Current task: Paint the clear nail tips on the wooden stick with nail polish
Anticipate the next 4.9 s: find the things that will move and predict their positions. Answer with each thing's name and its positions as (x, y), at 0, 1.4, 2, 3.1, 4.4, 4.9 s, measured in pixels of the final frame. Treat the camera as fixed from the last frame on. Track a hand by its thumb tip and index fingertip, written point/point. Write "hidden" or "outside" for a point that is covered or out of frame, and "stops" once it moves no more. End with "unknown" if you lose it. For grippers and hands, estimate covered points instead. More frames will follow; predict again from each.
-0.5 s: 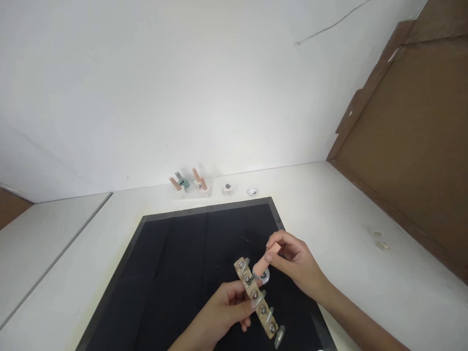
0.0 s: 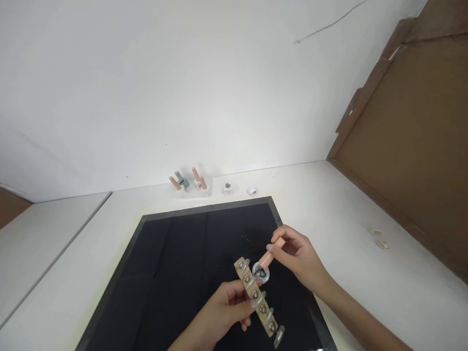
nail polish brush with peach handle: (270, 254) (269, 254) (262, 258) (261, 261) (260, 265) (270, 253)
right hand: (266, 243)/(276, 246) (267, 243)/(274, 245) (263, 250)/(265, 249) (268, 261)/(276, 262) (273, 270)/(288, 280) (272, 244)/(275, 240)

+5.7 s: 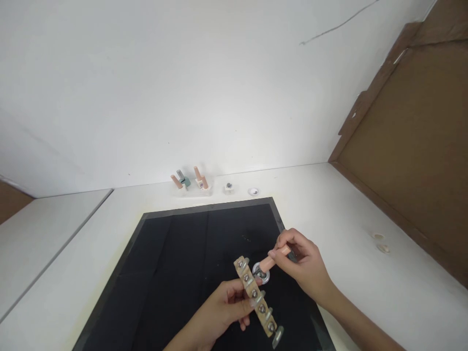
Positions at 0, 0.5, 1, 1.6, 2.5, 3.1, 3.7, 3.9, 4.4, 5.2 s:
nail polish brush with peach handle: (273, 259) (269, 266) (272, 263) (269, 258) (265, 262) (264, 264) (264, 268) stops
left hand: (263, 300)/(265, 291) (266, 299)/(264, 301) (264, 300)/(265, 297) (263, 300)/(265, 289) stops
right hand: (271, 250)/(282, 253) (266, 256)/(275, 257) (270, 252)/(278, 253) (269, 247)/(276, 248) (268, 256)/(274, 255) (271, 264)/(278, 263) (277, 270)/(285, 274) (279, 271)/(288, 276) (282, 274)/(290, 278) (279, 275)/(295, 288)

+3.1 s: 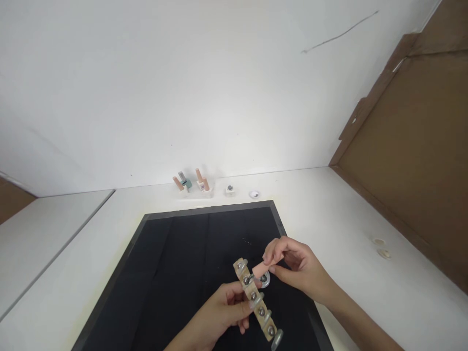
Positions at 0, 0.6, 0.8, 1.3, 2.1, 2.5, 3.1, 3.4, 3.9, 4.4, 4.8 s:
left hand: (262, 301)/(265, 289) (262, 301)/(266, 292) (261, 300)/(265, 295) (261, 300)/(265, 290) (261, 299)/(266, 292) (261, 300)/(266, 293) (260, 300)/(265, 293) (260, 300)/(266, 290) (261, 300)/(266, 294) (263, 301)/(265, 299) (262, 301)/(263, 303)
right hand: (271, 267)/(278, 265) (277, 273)/(285, 276) (279, 273)/(288, 278) (282, 276)/(290, 280) (279, 277)/(294, 290) (275, 267)/(277, 277) (271, 269)/(269, 270) (274, 270)/(274, 272) (277, 276)/(274, 273) (280, 280)/(275, 279) (279, 281)/(278, 283)

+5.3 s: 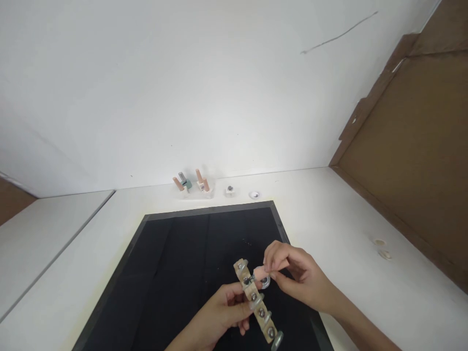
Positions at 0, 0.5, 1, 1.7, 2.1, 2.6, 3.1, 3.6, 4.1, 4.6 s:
nail polish brush with peach handle: (268, 268) (270, 258) (268, 264) (271, 260) (268, 262) (266, 262) (267, 260) (269, 259) (269, 260) (267, 262)
right hand: (274, 274)/(276, 277) (274, 260)/(273, 252) (268, 262)/(270, 255) (273, 255)/(272, 253) (270, 259)/(269, 257) (268, 257)/(268, 254) (268, 253)/(270, 253) (270, 252)/(271, 253) (268, 252)/(270, 252) (268, 255)/(268, 256)

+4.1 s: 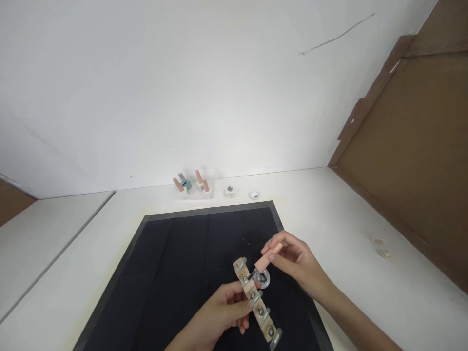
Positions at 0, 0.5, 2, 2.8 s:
nail polish brush with peach handle: (268, 258) (266, 261) (274, 246) (280, 253)
right hand: (267, 251)/(269, 251) (267, 254)/(267, 254) (274, 238)/(277, 240) (283, 243)/(273, 245)

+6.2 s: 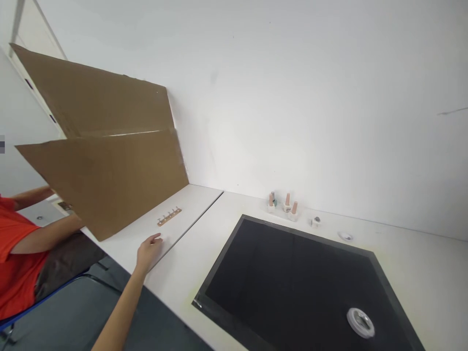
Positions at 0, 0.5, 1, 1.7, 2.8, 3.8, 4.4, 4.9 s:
wooden stick with nail tips: (170, 216) (195, 222) (230, 230) outside outside stops
nail polish brush with peach handle: hidden hidden (390, 346) (429, 318) (390, 299) (381, 300) (389, 299) (400, 299)

